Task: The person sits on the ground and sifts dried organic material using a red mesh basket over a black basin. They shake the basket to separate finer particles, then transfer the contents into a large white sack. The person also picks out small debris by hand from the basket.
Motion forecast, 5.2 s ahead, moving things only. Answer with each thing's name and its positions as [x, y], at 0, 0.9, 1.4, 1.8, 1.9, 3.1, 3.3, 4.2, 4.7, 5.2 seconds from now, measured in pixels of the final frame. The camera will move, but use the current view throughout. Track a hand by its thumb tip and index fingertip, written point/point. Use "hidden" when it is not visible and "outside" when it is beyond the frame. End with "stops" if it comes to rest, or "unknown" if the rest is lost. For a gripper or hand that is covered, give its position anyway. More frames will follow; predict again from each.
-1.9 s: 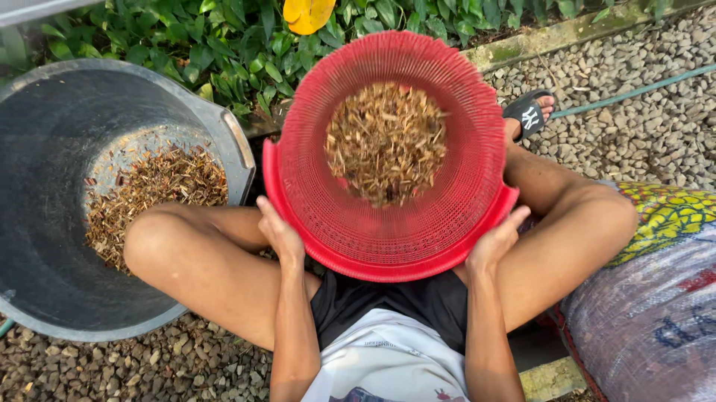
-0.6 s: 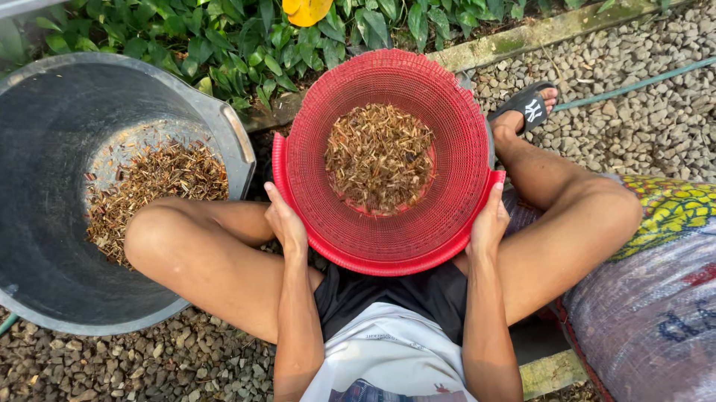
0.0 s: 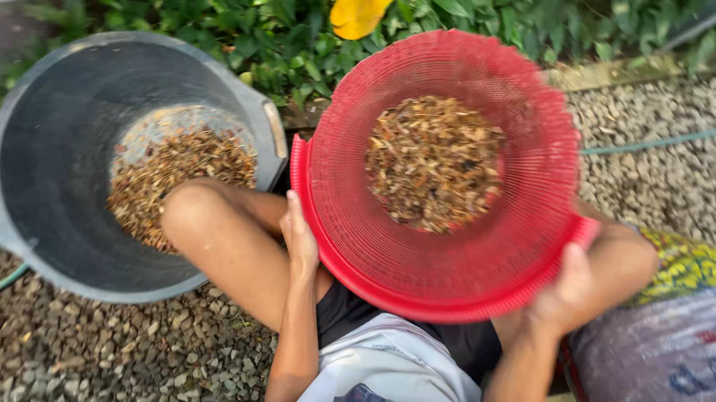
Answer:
red mesh basket: [439, 176] hidden hidden outside outside outside outside [502, 161] [518, 154] outside
batch of sifted wood chips: [434, 163] outside outside [194, 218] [191, 204] [221, 185] [221, 185] [221, 185] [221, 185] hidden
left hand: [291, 195]/[316, 188] [169, 278]/[163, 253] [169, 238]/[180, 219] [224, 196]/[236, 190] [215, 198]/[229, 191] outside/[7, 200] [64, 223]/[99, 206] [352, 174]/[341, 148] [396, 174]/[379, 151] [508, 232]/[509, 211]
right hand: [574, 255]/[592, 238] outside [81, 352]/[92, 321] [196, 203]/[192, 192] [223, 184]/[225, 180] [155, 208]/[192, 202] [160, 161]/[210, 158] [580, 230]/[584, 227] [628, 143]/[685, 111] outside

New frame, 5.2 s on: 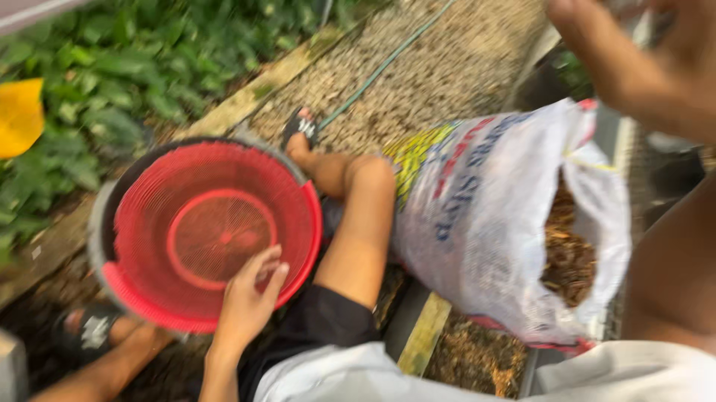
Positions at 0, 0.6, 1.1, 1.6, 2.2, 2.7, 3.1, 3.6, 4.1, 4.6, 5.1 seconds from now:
handful of wood chips: hidden hidden hidden hidden hidden hidden [571, 218] [590, 190] [596, 176] [608, 166] [460, 144]
left hand: [284, 266]/[276, 245] [457, 258]/[455, 233] [573, 252]/[577, 228] [540, 215]/[508, 204] [531, 211]/[511, 176] [511, 184]/[506, 158] [552, 269]/[545, 226] [536, 259]/[514, 205] [558, 247]/[535, 213] [559, 208]/[545, 187] [398, 138]/[438, 139]
right hand: [623, 32]/[630, 18] [574, 213]/[557, 193] [553, 270]/[513, 217] [558, 253]/[544, 190] [553, 263]/[537, 184] [554, 249]/[539, 180] [567, 225]/[555, 178] [590, 183]/[571, 171] [595, 169]/[574, 155] [605, 159]/[579, 147] [452, 140]/[426, 132]

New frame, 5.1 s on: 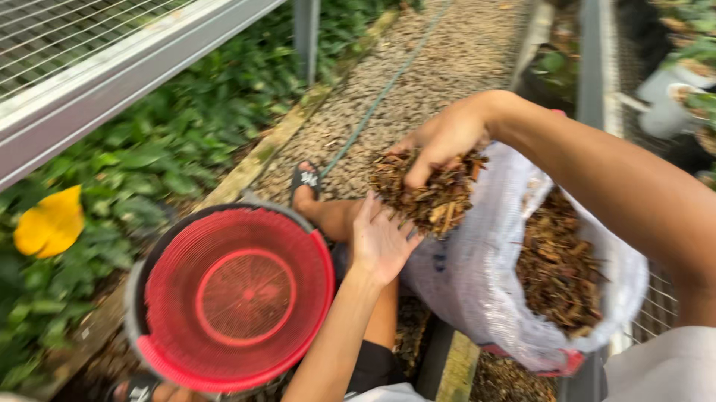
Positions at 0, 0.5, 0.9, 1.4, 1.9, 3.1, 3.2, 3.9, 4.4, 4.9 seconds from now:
handful of wood chips: [427, 190] [265, 246] [271, 276] stops
handful of wood chips: hidden hidden hidden hidden hidden hidden hidden hidden [534, 224] [558, 182]
left hand: [369, 190]/[407, 186] [228, 274]/[244, 260] [201, 305]/[206, 299] [377, 280]/[370, 267] [296, 252]/[291, 249] [500, 231]/[478, 200] [498, 227]/[478, 202] [484, 212]/[478, 197] [466, 216]/[474, 189] [471, 214]/[464, 178]
right hand: [413, 192]/[393, 183] [236, 252]/[245, 241] [235, 230]/[228, 227] [341, 182]/[339, 163] [553, 234]/[556, 228] [500, 263]/[473, 220] [501, 263]/[476, 220] [512, 262]/[484, 218] [544, 250]/[515, 214] [560, 208]/[535, 180]

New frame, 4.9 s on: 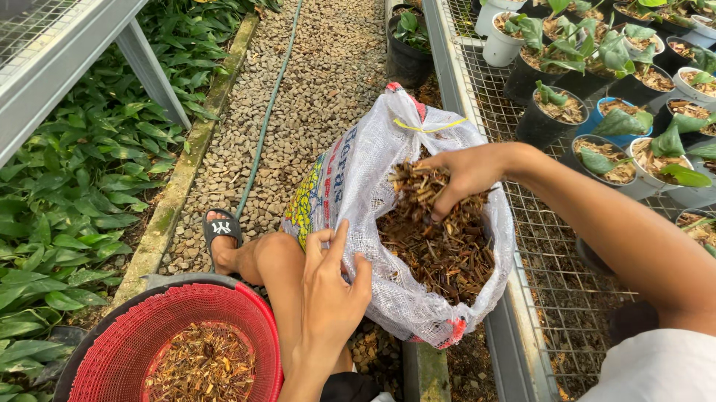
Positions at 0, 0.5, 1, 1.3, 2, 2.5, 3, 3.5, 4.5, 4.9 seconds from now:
handful of wood chips: [434, 192] [431, 155] [440, 171] [409, 168] [132, 390] hidden hidden hidden hidden hidden
handful of wood chips: hidden hidden hidden hidden hidden hidden hidden hidden [453, 172] [260, 222]
left hand: [359, 257]/[342, 221] [368, 259]/[351, 232] [346, 256]/[335, 234] [282, 234]/[307, 217] outside outside/[130, 393] [151, 349]/[175, 325] [275, 313]/[286, 291] [245, 319]/[260, 298] outside/[109, 372]
right hand: [441, 219]/[418, 192] [432, 187]/[414, 145] [437, 198]/[414, 167] [405, 205]/[373, 171] [152, 390]/[120, 339] [119, 347]/[106, 340] [427, 231]/[424, 216] [447, 296]/[411, 237] [439, 196]/[422, 173] [267, 249]/[247, 238]

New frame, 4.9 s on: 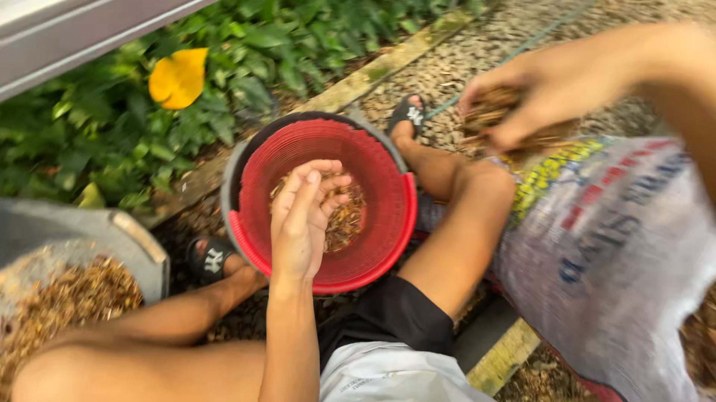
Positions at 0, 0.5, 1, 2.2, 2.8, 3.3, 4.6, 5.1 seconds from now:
red mesh basket: [327, 205] [302, 194] [303, 195] [291, 233] [286, 238] [293, 248] stops
left hand: [313, 173]/[331, 163] [220, 219]/[210, 216] [220, 230]/[216, 233] [193, 257]/[169, 251] [305, 247]/[308, 247] [303, 237]/[308, 243] [264, 203]/[264, 204] [296, 235]/[257, 202]
right hand: [499, 151]/[475, 129] [323, 160]/[313, 149] [376, 177]/[392, 172] [402, 221]/[405, 225] [399, 228]/[401, 231] [399, 231]/[403, 231] [393, 239]/[397, 235] [394, 239]/[398, 235]

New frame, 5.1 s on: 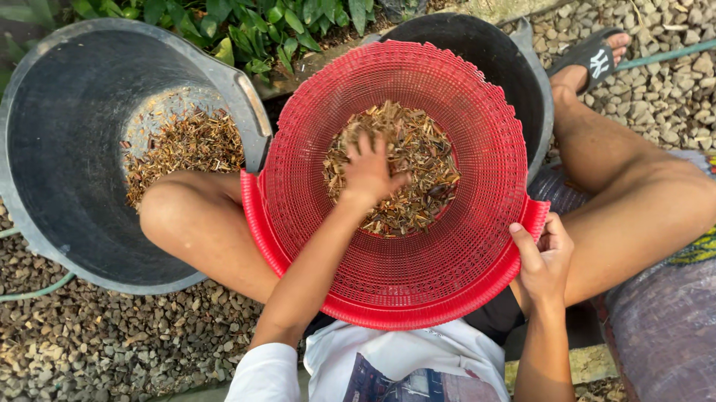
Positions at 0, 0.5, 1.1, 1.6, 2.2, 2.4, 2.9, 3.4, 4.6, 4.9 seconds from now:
left hand: [406, 174]/[379, 124] [384, 133]/[387, 125] [366, 145]/[372, 134] [371, 138]/[377, 134] [375, 151]/[372, 142] [373, 144]/[373, 139] [371, 128]/[371, 128] [365, 123]/[377, 117] [381, 131]/[383, 132] [384, 140]/[388, 144]

